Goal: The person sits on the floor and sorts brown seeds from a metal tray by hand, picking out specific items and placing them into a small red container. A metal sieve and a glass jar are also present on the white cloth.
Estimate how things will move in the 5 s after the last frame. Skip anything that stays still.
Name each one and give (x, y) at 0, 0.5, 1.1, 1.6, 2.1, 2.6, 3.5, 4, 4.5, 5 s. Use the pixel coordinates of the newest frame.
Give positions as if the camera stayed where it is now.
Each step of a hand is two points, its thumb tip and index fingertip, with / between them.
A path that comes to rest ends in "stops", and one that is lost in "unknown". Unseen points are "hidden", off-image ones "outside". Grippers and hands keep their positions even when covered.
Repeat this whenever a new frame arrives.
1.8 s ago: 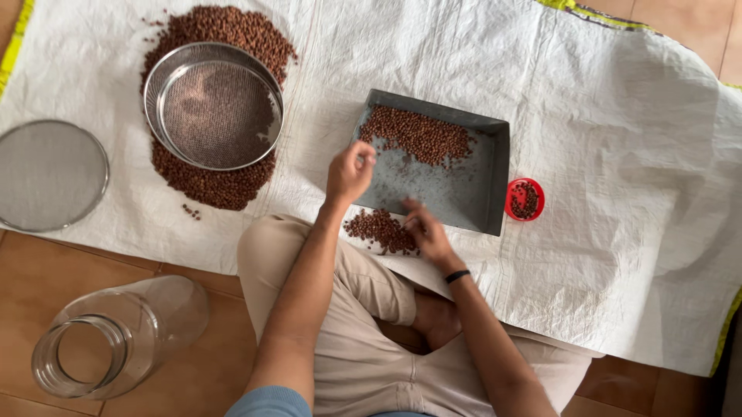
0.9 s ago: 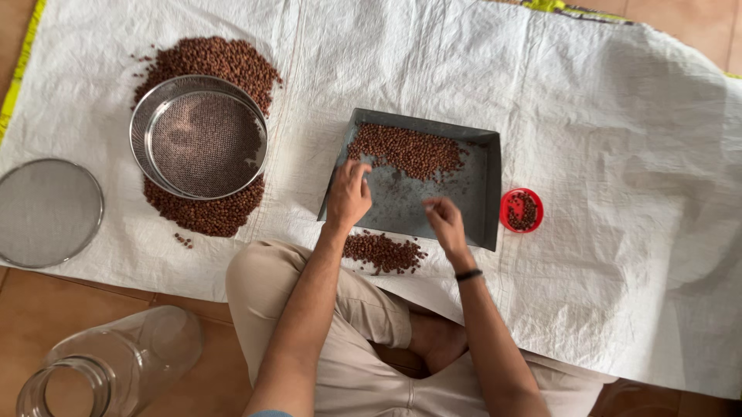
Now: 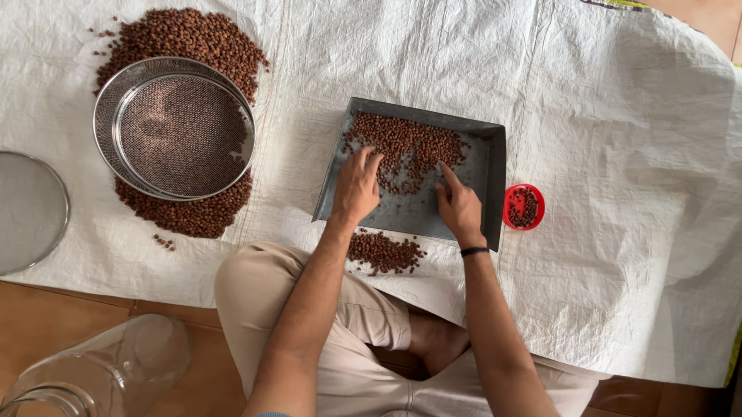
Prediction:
left hand: (373, 178)/(379, 154) (377, 179)/(381, 172) (397, 165)/(402, 158) (391, 171)/(401, 161) (402, 164)/(400, 163) (398, 170)/(402, 160) (395, 148)/(394, 154) (395, 163)/(395, 159) (398, 162)/(399, 159) (455, 216)/(457, 244)
right hand: (439, 187)/(443, 162) (434, 184)/(432, 173) (417, 178)/(417, 171) (411, 181)/(414, 173) (440, 170)/(431, 172) (415, 180)/(417, 177) (420, 163)/(421, 162) (414, 164)/(418, 159) (436, 165)/(436, 161) (465, 212)/(456, 211)

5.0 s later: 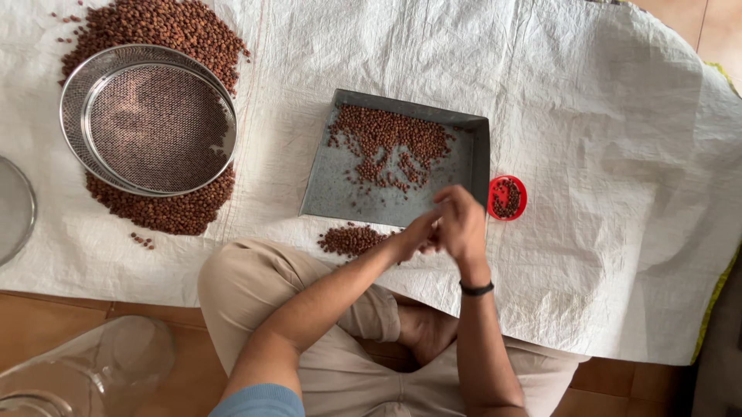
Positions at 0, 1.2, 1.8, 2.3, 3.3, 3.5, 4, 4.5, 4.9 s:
batch of brown seeds: (388, 137) (392, 136) (386, 134) (383, 131) (384, 130) (384, 131) (385, 134) (394, 151) (394, 151)
left hand: (441, 207)/(443, 235) (373, 179)/(370, 170) (361, 181)/(364, 172) (369, 166)/(367, 168) (361, 186)/(364, 178) (362, 191)/(365, 180) (378, 178)/(374, 178) (415, 230)/(414, 249) (431, 303)/(434, 287)
right hand: (452, 202)/(442, 201) (408, 190)/(408, 185) (380, 182)/(382, 180) (388, 187)/(388, 182) (397, 178)/(393, 182) (381, 182)/(385, 178) (385, 188)/(387, 186) (428, 241)/(419, 241) (430, 321)/(424, 310)

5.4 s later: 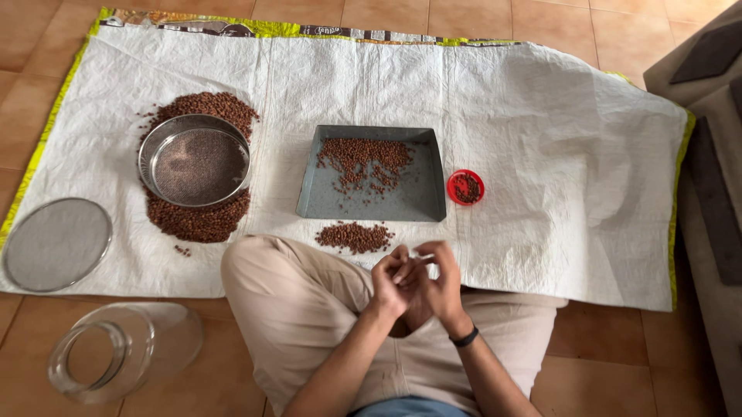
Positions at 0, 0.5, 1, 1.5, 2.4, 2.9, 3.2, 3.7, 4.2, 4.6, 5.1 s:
batch of brown seeds: (364, 158) (364, 158) (364, 158) (364, 158) (351, 143) (350, 145) (355, 143) stops
left hand: (400, 257)/(403, 259) (453, 259)/(462, 257) (421, 245)/(427, 247) (346, 203)/(348, 197) (337, 181)/(336, 172) (367, 158)/(368, 156) (368, 163)/(369, 160) (372, 150)/(375, 158) (379, 169)/(383, 162) (380, 172)/(377, 164) (367, 151)/(369, 155)
right hand: (423, 263)/(419, 254) (448, 257)/(425, 257) (477, 211)/(471, 223) (455, 177)/(459, 183) (381, 160)/(382, 159) (402, 163)/(401, 158) (393, 153)/(392, 149) (392, 161)/(395, 158) (393, 151)/(390, 146) (388, 150)/(385, 147) (390, 155)/(396, 152)

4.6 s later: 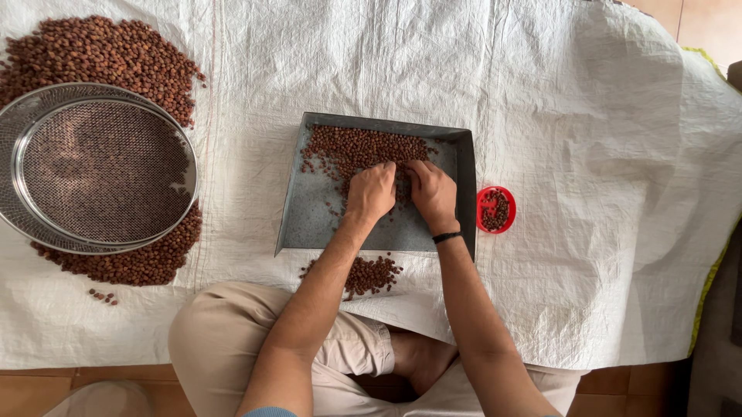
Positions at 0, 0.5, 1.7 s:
left hand: (390, 182)/(387, 170) (380, 160)/(383, 168) (380, 154)/(385, 164)
right hand: (412, 170)/(409, 165) (411, 173)/(421, 171) (425, 179)/(429, 178)

